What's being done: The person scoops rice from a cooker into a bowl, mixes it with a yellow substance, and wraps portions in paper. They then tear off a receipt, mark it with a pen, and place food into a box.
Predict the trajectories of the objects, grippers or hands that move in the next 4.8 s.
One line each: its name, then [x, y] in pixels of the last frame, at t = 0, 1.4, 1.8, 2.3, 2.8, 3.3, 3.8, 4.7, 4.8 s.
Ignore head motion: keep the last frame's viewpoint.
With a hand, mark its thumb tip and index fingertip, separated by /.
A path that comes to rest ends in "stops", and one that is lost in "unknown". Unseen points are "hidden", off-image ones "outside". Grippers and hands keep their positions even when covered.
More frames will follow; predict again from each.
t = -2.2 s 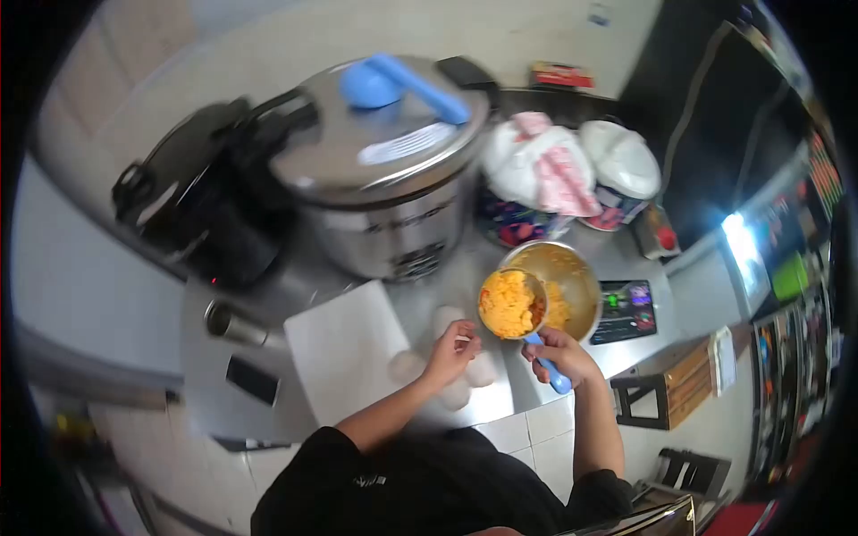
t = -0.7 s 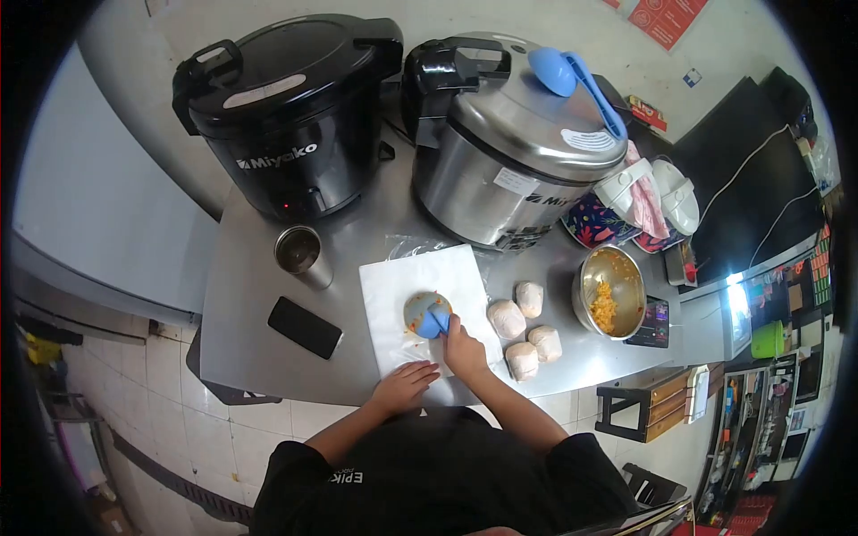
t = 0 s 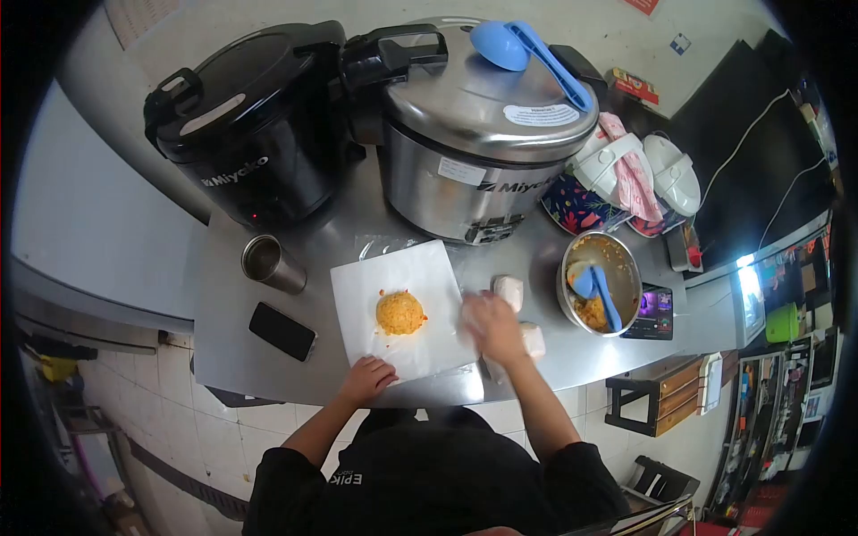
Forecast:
paper-wrapped rice ball: [483, 308] [516, 303] stops
left hand: [396, 382]/[392, 376] [398, 376]/[390, 367] [396, 359]/[392, 349] [362, 330]/[360, 334] [398, 348]/[404, 324] [398, 328]/[401, 321] [394, 319]/[398, 303] [374, 327]/[369, 319] [374, 315]/[370, 303]
right hand: [480, 327]/[479, 299] [420, 365]/[424, 363] [421, 357]/[426, 351] [447, 317]/[447, 321] [428, 284]/[427, 271] [416, 283]/[414, 267] [432, 337]/[426, 331] [431, 329]/[425, 313] [425, 320]/[424, 301]

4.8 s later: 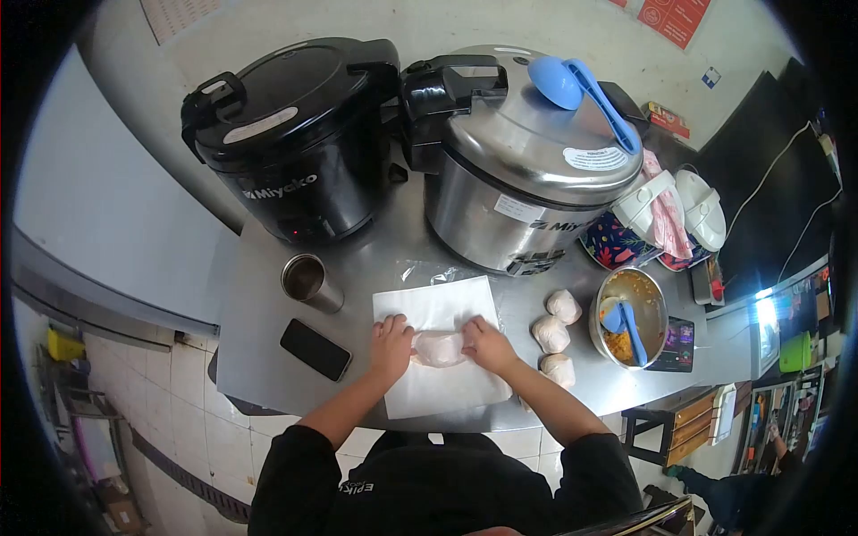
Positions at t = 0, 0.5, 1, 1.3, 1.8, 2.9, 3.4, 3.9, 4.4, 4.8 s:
blue and grey rice scoop: [621, 320] [621, 320] [621, 320] [621, 320] [621, 320] [647, 316] [643, 306] [656, 319] [642, 325] [652, 322]
white paper wrapper with rice portion: [438, 348] [438, 352] [486, 345] [505, 350] [492, 357] [504, 362] stops
left hand: [414, 341]/[411, 329] [419, 367]/[420, 360] [479, 367]/[474, 342] [485, 355]/[491, 323] [482, 356]/[472, 339] [531, 334]/[533, 322] [425, 365]/[427, 357] [389, 375]/[389, 365] [414, 383]/[412, 379] [450, 351]/[449, 345]
right hand: [464, 348]/[464, 329] [461, 359]/[464, 354] [504, 318]/[483, 324] [516, 345]/[521, 335] [491, 344]/[509, 342] [655, 343]/[667, 323] [643, 345]/[663, 322] [652, 367]/[679, 343] [638, 375]/[665, 348] [646, 374]/[675, 347]

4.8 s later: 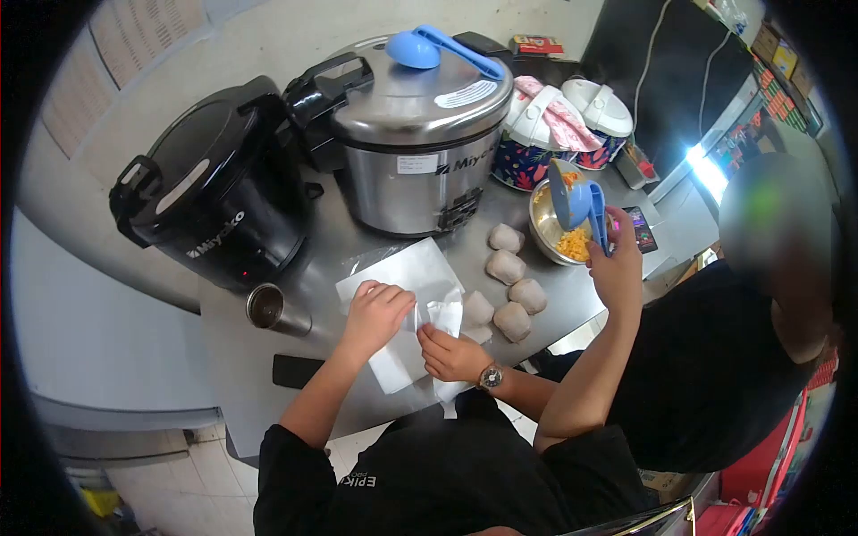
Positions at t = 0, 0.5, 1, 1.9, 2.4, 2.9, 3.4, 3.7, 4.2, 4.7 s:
blue and grey rice scoop: [576, 202] [643, 158] [569, 208] [581, 254] [581, 255] [586, 228] [576, 234] [584, 232] [589, 228] [595, 221]
steel mixing bowl: [566, 222] [568, 222] [570, 221] [594, 224] [611, 222] [610, 226] [606, 230] [612, 223] [584, 235] [579, 235]
white paper sheet: [409, 295] [587, 221] [587, 221] hidden hidden hidden hidden hidden hidden hidden
left hand: [411, 306]/[408, 300] [478, 269]/[478, 265] [533, 208]/[529, 213] [564, 209]/[562, 211] [602, 222]/[596, 224] [586, 215]/[585, 219] [572, 214]/[573, 215] [591, 206]/[587, 205] [537, 215]/[534, 218] [525, 229]/[522, 224]
right hand: [593, 245]/[607, 211] [659, 196]/[669, 160] [585, 216]/[584, 213] [604, 266]/[590, 249] [594, 276]/[588, 254] [604, 245]/[593, 239] [593, 253]/[584, 242] [602, 249]/[591, 236] [610, 250]/[600, 238] [615, 240]/[607, 219]

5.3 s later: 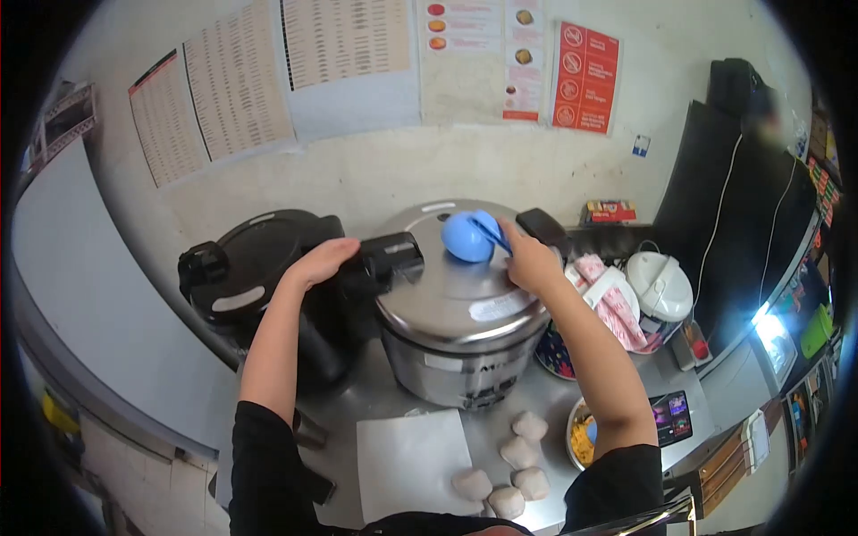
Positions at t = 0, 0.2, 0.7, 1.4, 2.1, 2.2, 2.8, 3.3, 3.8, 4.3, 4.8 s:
blue and grey rice scoop: [591, 429] [591, 429] [591, 429] [591, 429] [591, 429] [591, 429] [591, 429] [610, 421] [628, 412] [605, 438] [607, 430]
blue plastic rice scoop: [473, 236] [507, 230] [442, 291] [417, 310] [471, 343] [571, 379] [653, 366] [508, 265] stops
steel mixing bowl: [587, 435] [587, 435] [587, 435] [587, 435] [587, 435] [587, 435] [587, 435] [587, 435] [608, 430] stops
silver rice cooker lid: [463, 272] [462, 272] [514, 207] [492, 236] [479, 227] [473, 251] [467, 270] [463, 276] stops
left hand: [355, 243]/[360, 249] [363, 244]/[371, 250] [447, 102]/[440, 109] [419, 129]/[413, 129] [403, 129]/[403, 131] [381, 167]/[384, 167] [369, 215]/[372, 204] [336, 287]/[323, 271] [572, 425]/[570, 423] [574, 433]/[572, 430] [572, 435]/[570, 433]
right hand: [509, 255]/[507, 217] [538, 260]/[535, 218] [466, 299]/[464, 292] [442, 309]/[429, 306] [497, 372]/[482, 367] [583, 415]/[574, 404] [652, 421]/[664, 377] [607, 359]/[620, 345] [636, 435]/[639, 413] [621, 454]/[619, 442] [626, 443]/[619, 432]

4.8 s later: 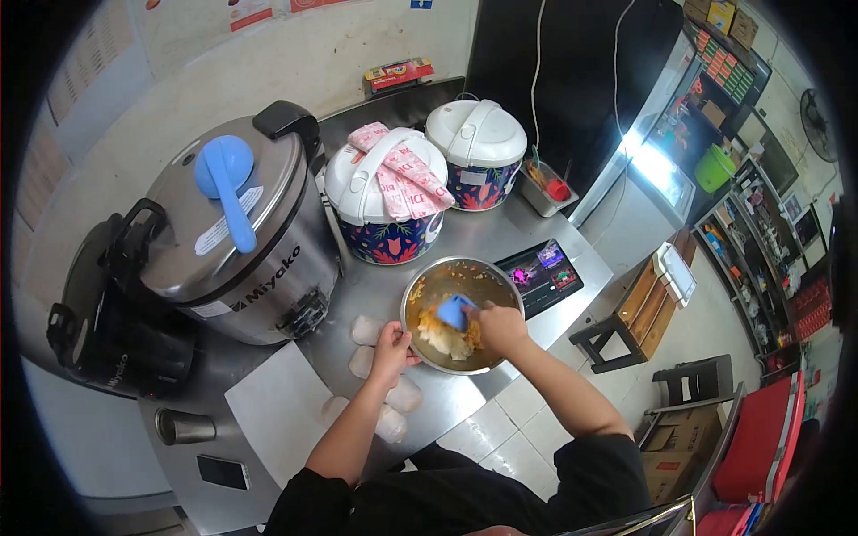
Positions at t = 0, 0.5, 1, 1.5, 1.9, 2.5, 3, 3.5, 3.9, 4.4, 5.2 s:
blue and grey rice scoop: [453, 312] [463, 316] [456, 331] [456, 336] [454, 331] [474, 291] [468, 338] [457, 332] [448, 327] [467, 330] [468, 334]
steel mixing bowl: [461, 315] [462, 312] [463, 314] [466, 311] [467, 311] [466, 315] [468, 316] [466, 318] [465, 320] [474, 333] [504, 336]
left hand: [410, 331]/[408, 328] [411, 332]/[411, 329] [411, 333]/[410, 330] [421, 340]/[419, 337] [421, 340]/[419, 336] [420, 340]/[417, 335] [422, 344]/[416, 334] [652, 274]/[656, 254] [411, 319]/[408, 324] [422, 335]/[418, 343] [461, 342]/[458, 348]
right hand: [482, 322]/[469, 311] [487, 338]/[475, 312] [489, 330]/[471, 327] [479, 347]/[466, 331] [479, 346]/[467, 322] [500, 305]/[483, 293] [493, 343]/[480, 333] [518, 333]/[508, 321] [477, 340]/[461, 321] [507, 340]/[481, 329] [487, 364]/[470, 340]

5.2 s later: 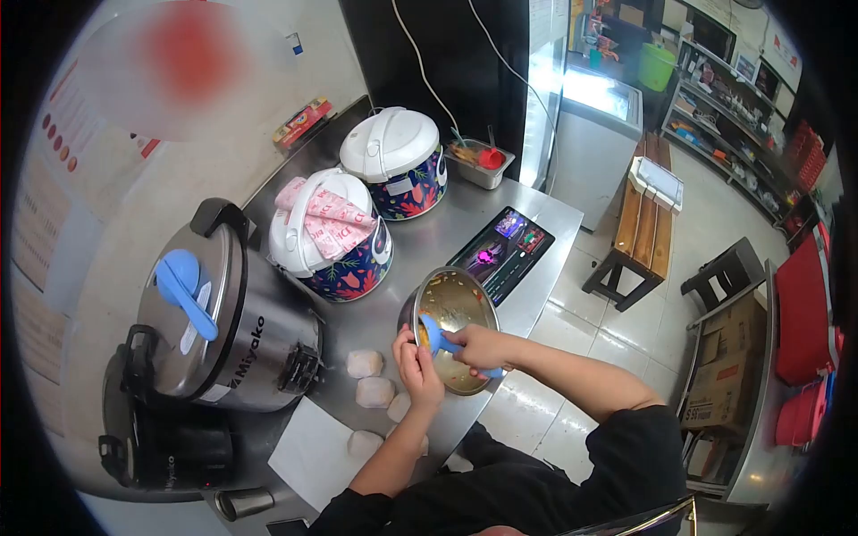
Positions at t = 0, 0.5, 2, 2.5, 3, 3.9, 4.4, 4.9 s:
blue and grey rice scoop: [433, 336] [450, 315] [325, 467] [429, 288] [414, 324] stops
steel mixing bowl: [453, 330] [437, 319] [419, 308] stops
white paper wrapper with rice portion: [365, 445] [365, 445] [365, 445] [365, 445] [357, 423] stops
left hand: [422, 348]/[423, 354] [376, 338]/[383, 333] [355, 522]/[350, 510] [354, 514]/[347, 509] [349, 512]/[341, 510] [347, 500]/[341, 494] [311, 514]/[312, 511] [337, 495]/[322, 478]
right hand: [460, 359]/[439, 342] [483, 339]/[465, 325] [340, 479]/[338, 469] [430, 304]/[441, 287] [360, 441]/[341, 427] [351, 484]/[330, 477] [352, 469]/[352, 466] [309, 443]/[295, 429]

